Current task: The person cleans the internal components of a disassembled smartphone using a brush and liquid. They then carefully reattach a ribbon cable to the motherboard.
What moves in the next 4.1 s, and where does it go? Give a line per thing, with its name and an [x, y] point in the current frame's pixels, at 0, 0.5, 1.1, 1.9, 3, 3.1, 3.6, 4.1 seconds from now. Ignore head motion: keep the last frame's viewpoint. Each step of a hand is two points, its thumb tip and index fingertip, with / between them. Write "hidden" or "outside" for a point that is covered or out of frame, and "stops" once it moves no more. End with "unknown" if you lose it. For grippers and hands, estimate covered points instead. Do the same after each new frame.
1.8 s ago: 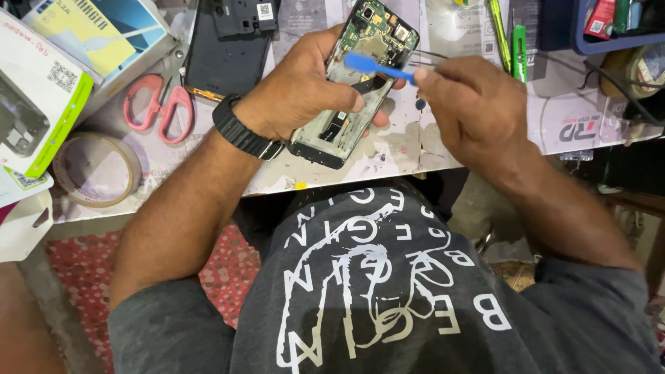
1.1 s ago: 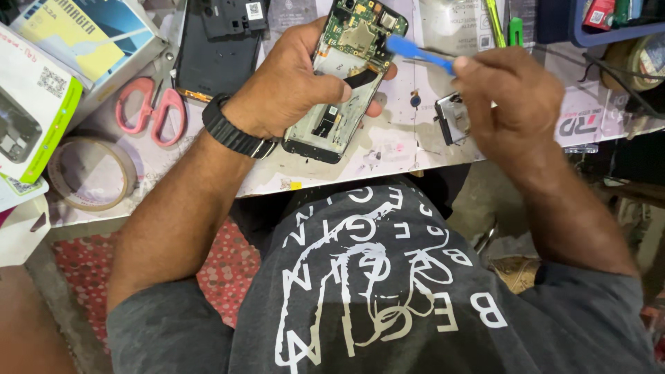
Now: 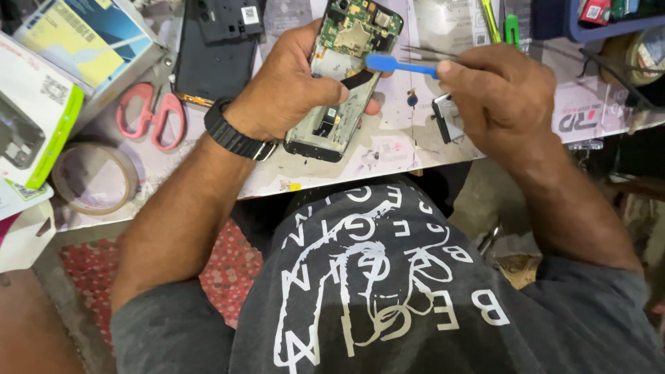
opened smartphone with exposed motherboard: [344, 77] [346, 77] [355, 74] [444, 163] [444, 163] [444, 163] [444, 163] [427, 133]
blue toothbrush: [431, 71] [447, 64] [436, 62] [567, 30] [533, 30] [532, 26] [535, 54] [473, 100]
black ribbon cable with orange connector: [336, 100] [338, 100] [344, 96] [413, 157] [413, 157] [413, 157] [413, 157] hidden
left hand: [343, 96]/[372, 49] [340, 99]/[372, 44] [342, 91]/[372, 43] outside outside outside unknown
right hand: [448, 80]/[443, 73] [457, 71]/[449, 66] [453, 63]/[444, 68] [551, 69]/[560, 15] [515, 69]/outside [504, 69]/[537, 1] [516, 79]/[542, 20] [478, 118]/[483, 87]

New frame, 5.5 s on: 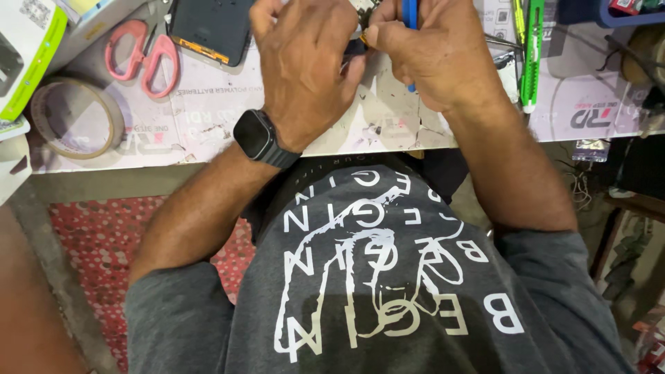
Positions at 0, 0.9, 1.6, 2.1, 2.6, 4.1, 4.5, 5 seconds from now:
opened smartphone with exposed motherboard: [351, 31] [354, 32] [364, 39] [374, 39] [378, 42] stops
blue toothbrush: [410, 16] [391, 75] [397, 47] [394, 42] [407, 37] [414, 40] [413, 42] [401, 49]
black ribbon cable with orange connector: [353, 48] [318, 47] [323, 41] [336, 42] [343, 41] stops
left hand: [355, 53]/[351, 27] [338, 46]/[344, 20] [335, 48]/[342, 23] [337, 53]/[344, 36] [346, 53]/[354, 27] [351, 49]/[358, 20] [349, 45]/[355, 22] [350, 48]/[361, 19]
right hand: [372, 31]/[378, 34] [398, 86]/[391, 50] [403, 57]/[397, 20] [403, 57]/[398, 28] [410, 45]/[397, 20] [420, 52]/[412, 20] [413, 50]/[410, 21] [403, 56]/[395, 23]

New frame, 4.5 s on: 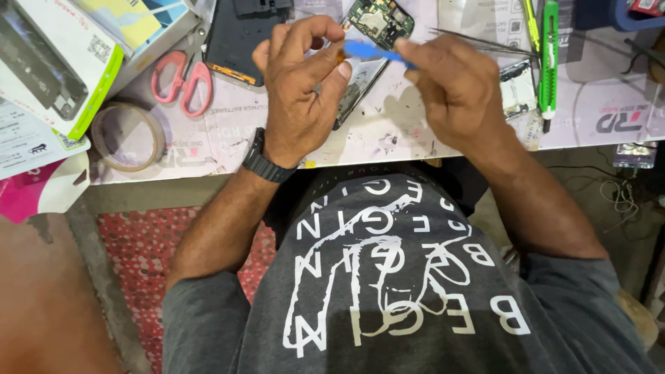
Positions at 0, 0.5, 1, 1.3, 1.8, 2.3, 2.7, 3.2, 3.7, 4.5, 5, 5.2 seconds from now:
blue toothbrush: [406, 61] [396, 68] [405, 60] [396, 68] [404, 59] [399, 73] [461, 49] [417, 56] [414, 54] [415, 52] [416, 55] [431, 60]
left hand: [348, 66]/[353, 46] [349, 69]/[358, 43] [348, 70]/[355, 46] [349, 72]/[358, 46] [348, 72]/[355, 47] [351, 71]/[358, 46] [347, 72]/[352, 45] [355, 74]/[360, 57] stops
right hand: [409, 68]/[401, 43] [400, 74]/[387, 46] [397, 70]/[389, 48] [406, 70]/[390, 46] [407, 71]/[393, 47] [406, 74]/[396, 51] [474, 63]/[464, 40] [452, 73]/[427, 54] [448, 70]/[427, 57] [442, 65]/[424, 52] [445, 64]/[428, 53] [449, 70]/[431, 58]

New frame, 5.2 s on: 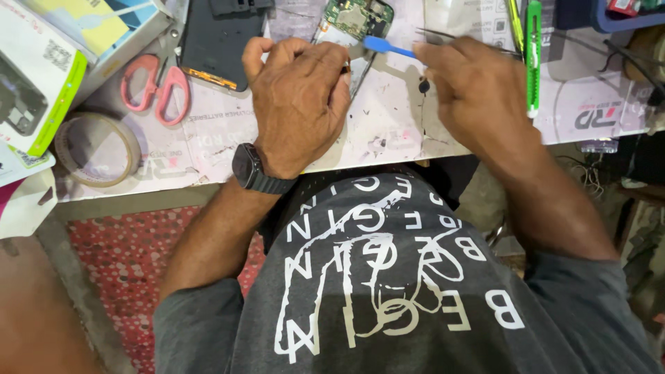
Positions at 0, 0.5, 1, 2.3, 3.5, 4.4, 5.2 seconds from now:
opened smartphone with exposed motherboard: [347, 59] [342, 58] [344, 58] hidden [322, 51] [339, 62] [334, 68]
blue toothbrush: [418, 56] [409, 54] [394, 50] [421, 46] [406, 48] [423, 47] [425, 33]
black ribbon cable with orange connector: hidden hidden hidden [320, 64] [320, 64] [333, 77] [326, 82]
right hand: [437, 66]/[418, 54] [427, 67]/[410, 49] [422, 61]/[405, 47] [436, 57]/[408, 32] [421, 64]/[408, 42] [447, 58]/[439, 28] [440, 49]/[433, 24]

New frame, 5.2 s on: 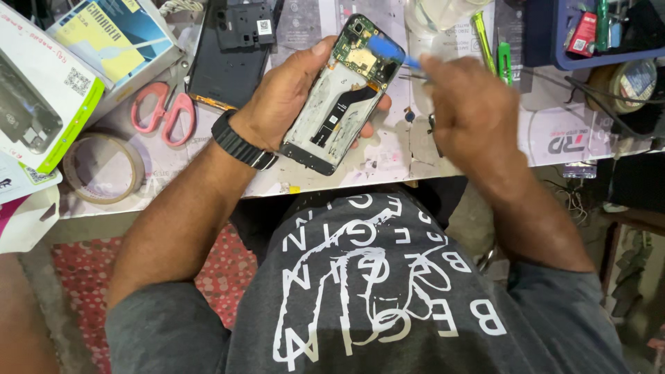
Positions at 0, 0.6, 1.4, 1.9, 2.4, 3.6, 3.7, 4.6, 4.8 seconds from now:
blue toothbrush: [421, 68] [434, 67] [385, 82] [391, 90] [413, 72] [435, 74] [427, 79] [493, 88] [493, 82]
left hand: [320, 40]/[377, 63] [317, 36]/[378, 56] [292, 30]/[378, 57] [285, 28]/[380, 49] [298, 39]/[386, 65] [300, 39]/[378, 59] [298, 38]/[377, 59] [338, 83]/[365, 63] [330, 82]/[359, 54]
right hand: [433, 81]/[428, 61] [435, 83]/[432, 63] [410, 89]/[399, 76] [408, 98]/[394, 83] [421, 87]/[413, 67] [438, 88]/[436, 68] [436, 89]/[438, 73] [502, 105]/[504, 92] [493, 98]/[498, 82]

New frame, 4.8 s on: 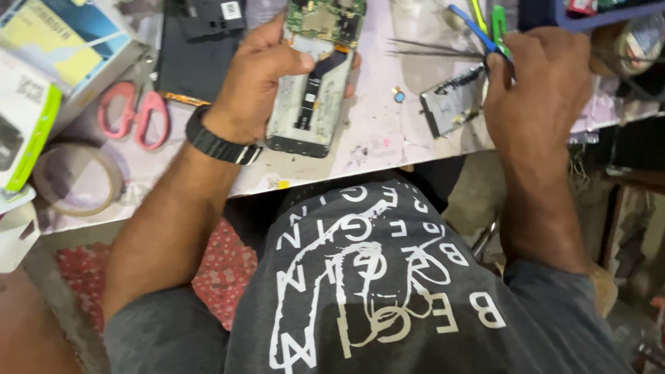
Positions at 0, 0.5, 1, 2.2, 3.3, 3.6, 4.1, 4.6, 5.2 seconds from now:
opened smartphone with exposed motherboard: [314, 71] [317, 61] [320, 75] [318, 81] [317, 86] [317, 85] [316, 87] stops
blue toothbrush: [492, 47] [490, 60] stops
black ribbon cable with orange connector: [313, 82] [318, 85] [323, 96] [323, 102] [322, 108] [323, 108] [323, 106] [321, 111] [318, 117]
left hand: [307, 61]/[337, 25] [326, 68]/[323, 22] [333, 66]/[318, 29] [324, 76]/[316, 20] [331, 70]/[310, 19] [332, 70]/[310, 18] [323, 73]/[307, 20] [327, 72]/[303, 18] [325, 71]/[297, 18]
right hand: [493, 65]/[499, 47] [344, 71]/[355, 23] [345, 71]/[348, 53] [349, 67]/[343, 57] [347, 73]/[340, 59] [352, 69]/[342, 56] [347, 72]/[339, 58] [345, 71]/[338, 59] [343, 73]/[344, 66]

